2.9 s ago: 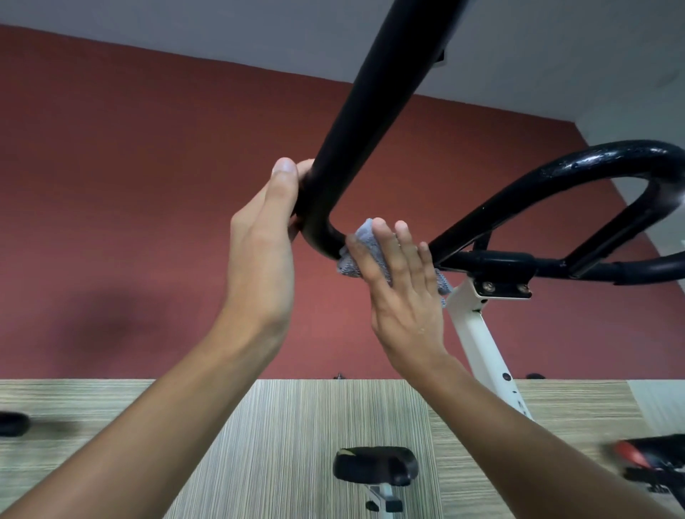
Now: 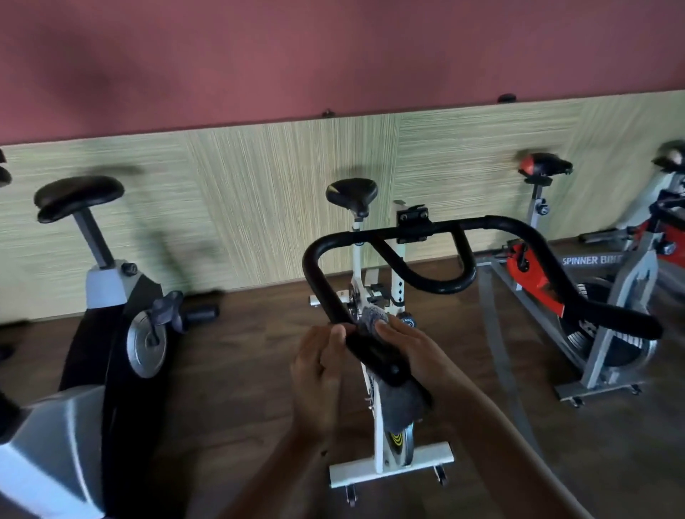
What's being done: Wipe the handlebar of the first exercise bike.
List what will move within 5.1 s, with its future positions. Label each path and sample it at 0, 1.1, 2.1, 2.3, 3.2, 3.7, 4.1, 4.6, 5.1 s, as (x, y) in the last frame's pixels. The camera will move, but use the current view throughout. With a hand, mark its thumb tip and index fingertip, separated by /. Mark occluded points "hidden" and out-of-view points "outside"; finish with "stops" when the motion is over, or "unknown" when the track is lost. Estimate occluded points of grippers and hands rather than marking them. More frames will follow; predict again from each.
grey cleaning cloth: (394, 375) (414, 261) (405, 263) (403, 263) (449, 273) (456, 253) (453, 246) (451, 232) (451, 226)
left hand: (338, 330)/(357, 331) (345, 240)/(353, 230) (345, 244)/(346, 229) (347, 243)/(346, 230) (404, 297)/(412, 270) (425, 280)/(419, 272) (424, 281)/(418, 273) (424, 282)/(417, 272) (401, 244)/(398, 237)
right hand: (373, 327)/(362, 335) (364, 235)/(365, 217) (389, 270)/(376, 231) (389, 267)/(378, 230) (444, 280)/(446, 268) (461, 260)/(467, 240) (457, 249)/(464, 227) (456, 239)/(458, 215) (452, 235)/(451, 213)

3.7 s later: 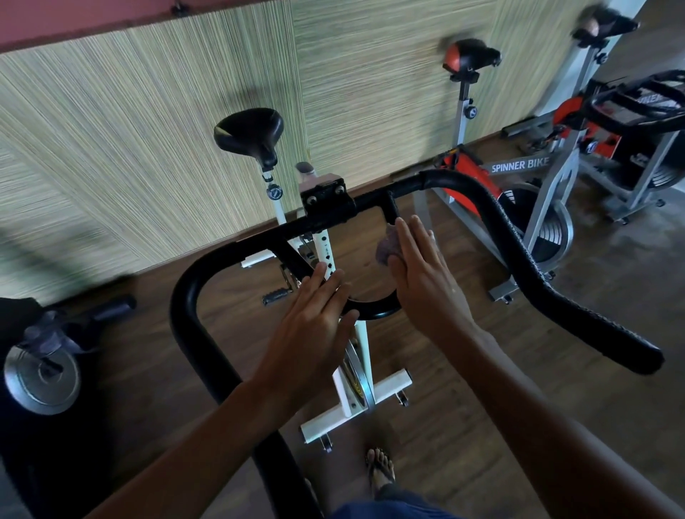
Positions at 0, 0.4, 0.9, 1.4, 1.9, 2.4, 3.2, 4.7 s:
grey cleaning cloth: (390, 247) (384, 232) (379, 207) (377, 204) (388, 217) (328, 209) (330, 212) (325, 238)
left hand: (354, 308)/(345, 283) (353, 310)/(344, 285) (352, 308)/(342, 285) (311, 263)/(307, 242) (280, 251)/(275, 232) (281, 247)/(276, 230) (277, 248)/(275, 228) (270, 247)/(279, 230)
right hand: (397, 260)/(402, 224) (390, 238)/(395, 201) (387, 219)/(385, 181) (381, 218)/(375, 184) (350, 193)/(351, 173) (313, 227)/(333, 191) (309, 219)/(328, 189) (331, 184)/(337, 213)

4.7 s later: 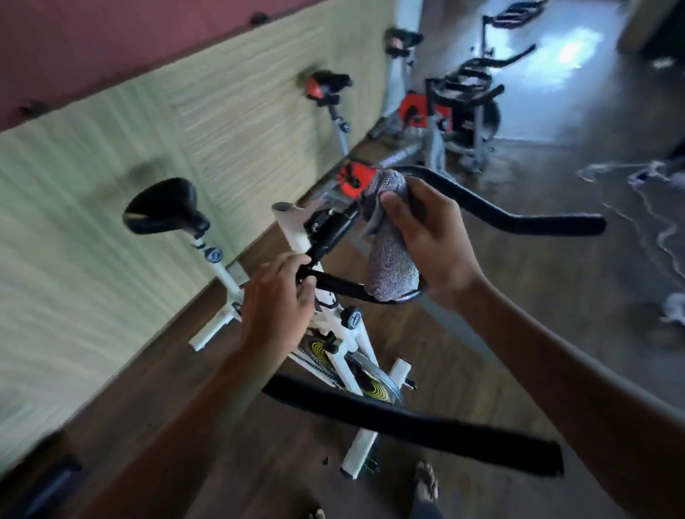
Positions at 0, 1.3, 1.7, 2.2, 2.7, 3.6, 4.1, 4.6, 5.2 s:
grey cleaning cloth: (390, 238) (322, 277) (347, 281) (356, 282) (373, 292) (418, 282) (424, 268) (429, 261) (408, 240)
left hand: (308, 280)/(306, 264) (287, 277)/(309, 257) (298, 295)/(316, 263) (299, 293)/(316, 263) (333, 326)/(335, 275) (397, 341)/(376, 289) (418, 306)/(385, 268) (439, 295)/(405, 265) (434, 295)/(414, 272)
right hand: (382, 192)/(388, 215) (312, 282)/(329, 260) (337, 287)/(340, 266) (347, 287)/(358, 266) (378, 300)/(379, 277) (433, 278)/(413, 260) (435, 266)/(411, 258) (434, 257)/(412, 250) (411, 235)/(394, 236)

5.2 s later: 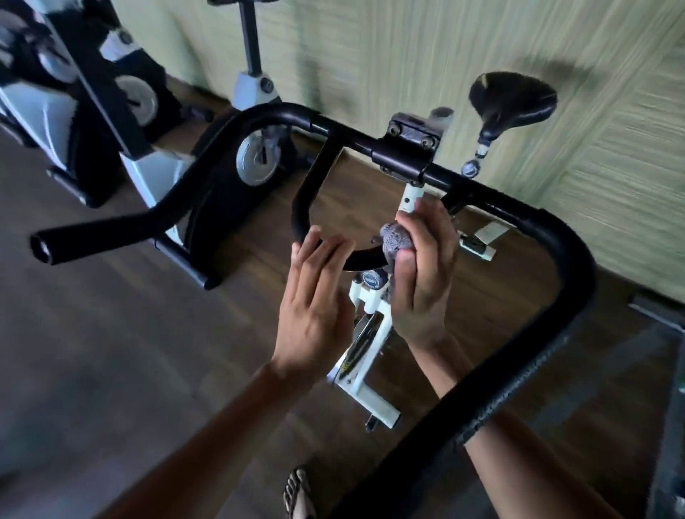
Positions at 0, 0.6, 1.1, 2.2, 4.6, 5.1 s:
grey cleaning cloth: (395, 242) (397, 241) (392, 231) (372, 232) hidden hidden
left hand: (328, 290)/(340, 243) (336, 282)/(345, 239) (329, 277)/(346, 243) (305, 244)/(326, 233) (288, 146)/(329, 164) (276, 162)/(317, 182)
right hand: (403, 244)/(396, 218) (420, 228)/(404, 206) (404, 238)/(397, 216) (370, 232)/(389, 213) unknown

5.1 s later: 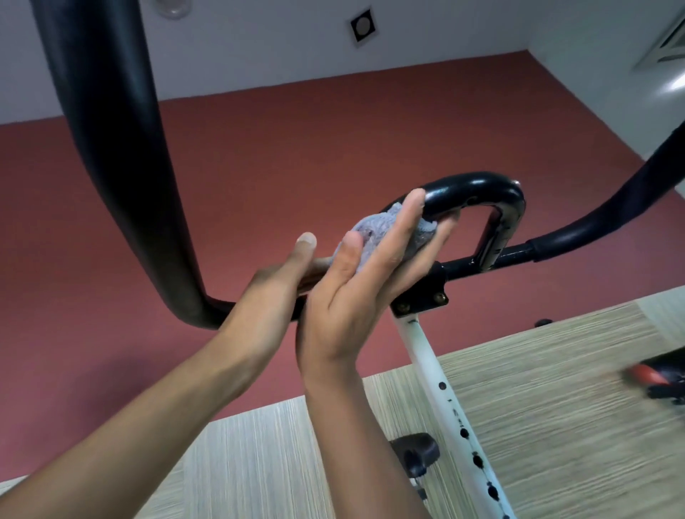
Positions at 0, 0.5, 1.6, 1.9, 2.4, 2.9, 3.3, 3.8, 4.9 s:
grey cleaning cloth: hidden (435, 203) (503, 239) (496, 267) (481, 295) (447, 273) (439, 284) (487, 163) (448, 182)
left hand: (309, 236)/(361, 267) (330, 210)/(377, 221) (412, 300)/(359, 251) (408, 301)/(358, 250) (399, 309)/(357, 253) (370, 323)/(333, 263) (377, 300)/(349, 220) (395, 289)/(371, 199) (430, 181)/(436, 214)

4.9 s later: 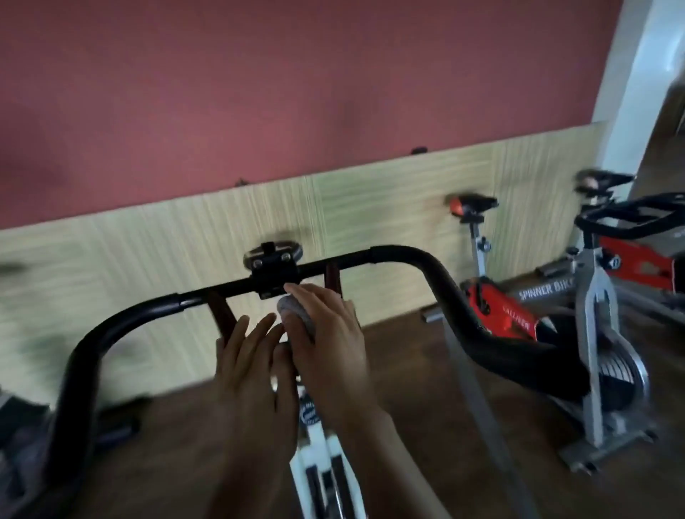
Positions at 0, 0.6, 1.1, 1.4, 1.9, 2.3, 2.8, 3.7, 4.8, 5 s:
grey cleaning cloth: (294, 311) (301, 309) (372, 266) (407, 244) (312, 260) (335, 258) (334, 258) (377, 247) (413, 269) (398, 266)
left hand: (273, 345)/(283, 322) (277, 332)/(282, 337) (305, 267)/(307, 261) (329, 262)/(324, 249) (322, 278)/(301, 279) (342, 312)/(325, 281) (341, 319)/(331, 278) (342, 289)/(334, 252) (347, 290)/(336, 264) (347, 280)/(342, 265)
right hand: (289, 309)/(286, 282) (308, 315)/(298, 287) (355, 211)/(342, 209) (371, 215)/(354, 211) (323, 263)/(299, 259) (342, 260)/(308, 245) (336, 258)/(306, 249) (391, 244)/(367, 228) (427, 275)/(414, 247) (416, 276)/(386, 244)

